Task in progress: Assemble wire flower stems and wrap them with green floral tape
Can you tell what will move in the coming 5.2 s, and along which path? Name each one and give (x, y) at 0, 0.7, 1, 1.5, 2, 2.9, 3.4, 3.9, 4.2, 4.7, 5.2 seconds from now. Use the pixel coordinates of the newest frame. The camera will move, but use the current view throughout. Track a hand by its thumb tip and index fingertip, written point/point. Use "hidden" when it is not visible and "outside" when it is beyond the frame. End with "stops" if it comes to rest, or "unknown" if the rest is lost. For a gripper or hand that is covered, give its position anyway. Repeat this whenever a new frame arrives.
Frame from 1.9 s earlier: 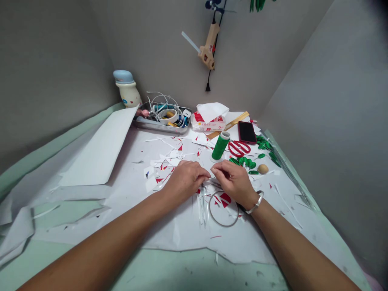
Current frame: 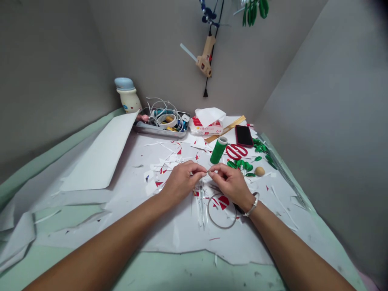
left hand: (204, 173)/(208, 173) (205, 176)/(207, 173) (206, 176)/(207, 172) (204, 173)/(205, 175) (200, 175)/(203, 175) (202, 172)/(204, 174) (204, 179)/(208, 181) (200, 176)/(203, 179) (204, 177)/(209, 180) (202, 180)/(205, 183) (200, 174)/(202, 177)
right hand: (212, 174)/(209, 174) (210, 174)/(208, 175) (211, 173)/(210, 174) (209, 173)/(207, 175) (207, 181)/(202, 181) (207, 179)/(202, 181) (212, 171)/(209, 174) (208, 176)/(206, 178) (212, 172)/(208, 175) (210, 173)/(207, 176) (207, 178)/(204, 180)

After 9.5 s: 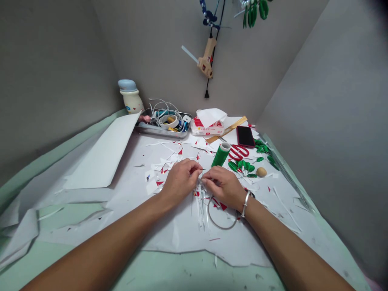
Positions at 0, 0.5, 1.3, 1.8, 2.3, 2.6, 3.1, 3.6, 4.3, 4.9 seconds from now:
left hand: (198, 171)/(202, 173) (203, 173)/(206, 174) (202, 171)/(204, 173) (205, 178)/(209, 180) (201, 178)/(204, 180) (205, 175)/(209, 176) (203, 179)/(207, 182) (199, 173)/(202, 175) (201, 173)/(203, 175) (201, 171)/(204, 172)
right hand: (205, 180)/(202, 182) (209, 175)/(205, 177) (208, 177)/(204, 179) (212, 171)/(209, 174) (208, 177)/(204, 179) (212, 172)/(208, 175) (212, 172)/(209, 176) (207, 180)/(204, 181) stops

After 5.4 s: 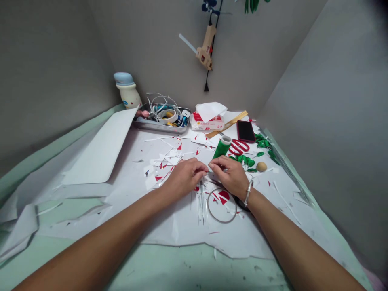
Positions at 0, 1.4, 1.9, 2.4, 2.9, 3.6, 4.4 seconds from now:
thin wire stem with white ribbon: (209, 170) (202, 171) (208, 169) (208, 172) (202, 171) stops
left hand: (204, 173)/(208, 174) (199, 167)/(203, 168) (203, 171)/(208, 172) (201, 174)/(207, 176) (197, 168)/(203, 170) (198, 169)/(202, 171) (199, 171)/(204, 174)
right hand: (212, 165)/(210, 169) (206, 176)/(203, 177) (211, 167)/(207, 170) (211, 168)/(208, 171) (207, 174)/(204, 175) (206, 176)/(203, 177) (208, 172)/(205, 174)

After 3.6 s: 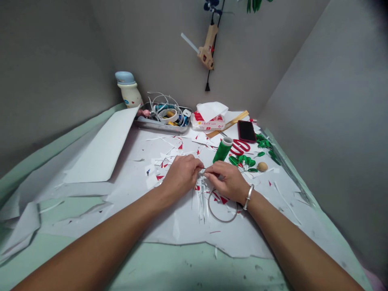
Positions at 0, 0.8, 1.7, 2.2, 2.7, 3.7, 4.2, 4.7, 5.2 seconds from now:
left hand: (199, 168)/(203, 170) (200, 171)/(205, 173) (201, 167)/(207, 166) (202, 167)/(206, 160) (200, 174)/(207, 175) (203, 173)/(208, 175) (201, 173)/(206, 175) (199, 167)/(203, 170) (201, 167)/(206, 170)
right hand: (207, 175)/(204, 177) (209, 171)/(206, 173) (208, 175)/(205, 178) (210, 175)/(207, 178) (210, 169)/(208, 172) (212, 166)/(209, 169) (211, 170)/(207, 172) (207, 176)/(203, 178) (208, 173)/(205, 175)

